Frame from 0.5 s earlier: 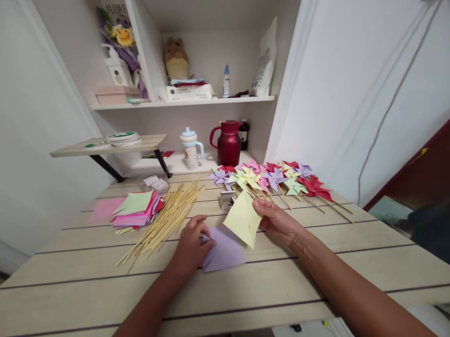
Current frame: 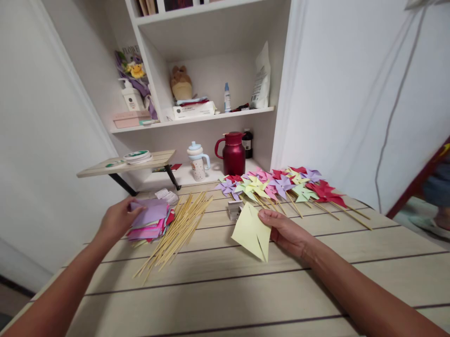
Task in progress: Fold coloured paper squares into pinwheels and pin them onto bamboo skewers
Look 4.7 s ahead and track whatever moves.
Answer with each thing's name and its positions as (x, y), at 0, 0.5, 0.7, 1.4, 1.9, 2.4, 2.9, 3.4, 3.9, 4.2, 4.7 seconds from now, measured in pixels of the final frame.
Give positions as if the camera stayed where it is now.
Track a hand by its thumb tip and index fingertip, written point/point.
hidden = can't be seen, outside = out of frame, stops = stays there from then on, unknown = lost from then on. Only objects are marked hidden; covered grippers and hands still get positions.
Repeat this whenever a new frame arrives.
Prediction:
pale yellow paper square with diagonal cuts: (252, 231) (252, 237) (244, 236) (234, 228) (218, 213) (225, 218) (219, 219) (215, 216) (217, 215) (217, 216) (222, 218)
left hand: (146, 207)/(142, 209) (144, 202)/(146, 195) (196, 213)/(197, 209) (224, 218)/(227, 208) (217, 213)/(221, 212) (222, 214)/(231, 212) (218, 214)/(218, 207) (212, 212)/(213, 204) (213, 211)/(216, 207) (214, 212)/(216, 205) (221, 215)/(225, 213)
right hand: (259, 215)/(259, 220) (252, 219)/(258, 225) (246, 219)/(252, 226) (233, 211)/(236, 216) (237, 207)/(233, 196) (235, 214)/(233, 205) (238, 212)/(234, 201) (236, 226)/(219, 217) (229, 229)/(222, 226) (227, 224)/(229, 228) (231, 221)/(232, 226)

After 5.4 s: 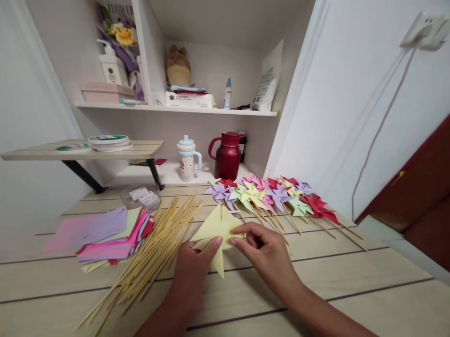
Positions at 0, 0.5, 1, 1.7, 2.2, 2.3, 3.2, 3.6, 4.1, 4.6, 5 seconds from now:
pale yellow paper square with diagonal cuts: (221, 235) (231, 248) (232, 247) (241, 226) (235, 234) (235, 235) (233, 235) (237, 235) (239, 231) (233, 240) (235, 243)
left hand: (224, 237)/(224, 238) (233, 249)/(235, 253) (232, 250)/(234, 258) (241, 258)/(229, 237) (237, 245)/(234, 244) (235, 244)/(233, 244) (232, 243)/(222, 253) (231, 241)/(226, 237) (213, 225)/(229, 225) (232, 242)/(232, 251) (236, 248)/(232, 242)
right hand: (232, 237)/(233, 236) (232, 250)/(233, 239) (236, 248)/(238, 250) (248, 224)/(243, 225) (242, 228)/(233, 220) (242, 231)/(232, 219) (245, 236)/(241, 218) (242, 229)/(240, 235) (244, 225)/(238, 228) (238, 233)/(234, 236) (238, 235)/(234, 239)

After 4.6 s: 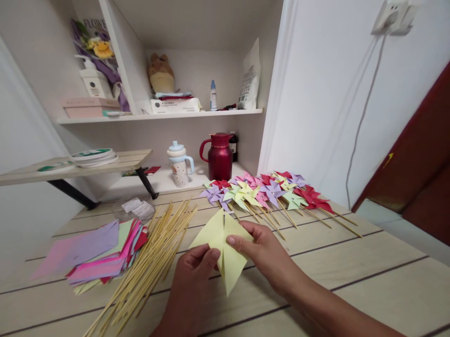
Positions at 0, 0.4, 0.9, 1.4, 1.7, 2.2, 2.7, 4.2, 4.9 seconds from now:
pale yellow paper square with diagonal cuts: (224, 244) (226, 247) (224, 248) (230, 234) (223, 244) (219, 247) (221, 248) (219, 250) (195, 238)
left hand: (222, 247)/(224, 256) (227, 253)/(224, 246) (226, 253)/(220, 248) unknown
right hand: (228, 237)/(226, 240) (228, 238)/(226, 243) (226, 243)/(227, 249) (231, 229)/(230, 235) (225, 239)/(227, 247) (225, 239)/(224, 251) (227, 235)/(227, 252) (222, 245)/(222, 250) (228, 256)/(215, 240)

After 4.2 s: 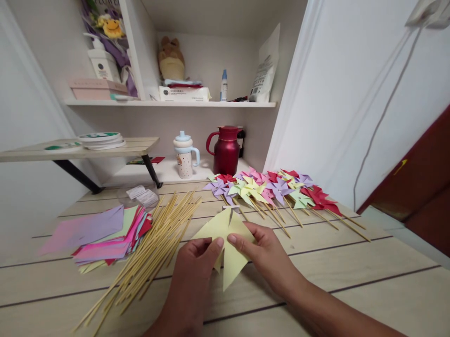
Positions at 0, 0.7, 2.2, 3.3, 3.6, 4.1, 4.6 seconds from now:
pale yellow paper square with diagonal cuts: (226, 242) (201, 228) (214, 233) (212, 233) (210, 231) (209, 232) (206, 229)
left hand: (227, 237)/(230, 242) (204, 226)/(207, 226) (218, 234)/(221, 234) (216, 233)/(221, 234) (214, 232)/(220, 232) (216, 233)/(219, 238) (209, 230)/(214, 236)
right hand: (229, 236)/(228, 242) (234, 248)/(223, 231) (226, 244)/(226, 250) (228, 241)/(228, 234) (232, 240)/(226, 240) (229, 239)/(230, 225) (228, 245)/(225, 231)

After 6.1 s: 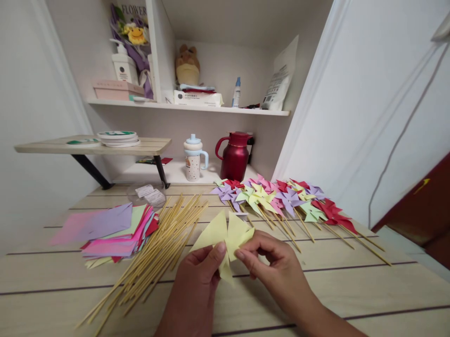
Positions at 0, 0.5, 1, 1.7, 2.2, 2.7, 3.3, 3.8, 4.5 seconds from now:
pale yellow paper square with diagonal cuts: (227, 240) (227, 245) (235, 247) (246, 256) (248, 243) (254, 223) (241, 237) (240, 238) (211, 228)
left hand: (229, 242)/(233, 247) (228, 243)/(232, 254) (237, 245)/(236, 254) (241, 253)/(245, 263) (227, 236)/(225, 230) (229, 247)/(222, 234) (240, 248)/(234, 235) (239, 248)/(243, 240) (210, 226)/(217, 226)
right hand: (238, 252)/(243, 265) (237, 253)/(242, 261) (245, 261)/(244, 215) (246, 263)/(249, 263) (245, 250)/(239, 241) (256, 228)/(249, 221) (240, 244)/(237, 230) (242, 242)/(235, 224) (252, 235)/(247, 218)

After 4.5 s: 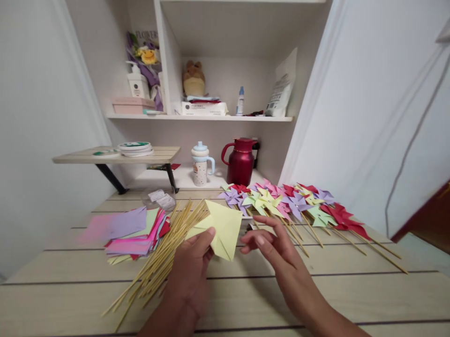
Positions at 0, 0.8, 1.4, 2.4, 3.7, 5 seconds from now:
pale yellow paper square with diagonal cuts: (219, 229) (232, 238) (240, 239) (241, 239) (238, 239) (251, 255)
left hand: (218, 227)/(224, 228) (231, 236)/(235, 246) (239, 243)/(240, 247) (239, 243)/(243, 245) (237, 237)/(238, 238) (246, 253)/(243, 267)
right hand: (257, 237)/(252, 220) (241, 255)/(241, 263) (245, 245)/(255, 261) (247, 246)/(257, 262) (256, 240)/(252, 234) (250, 259)/(246, 258)

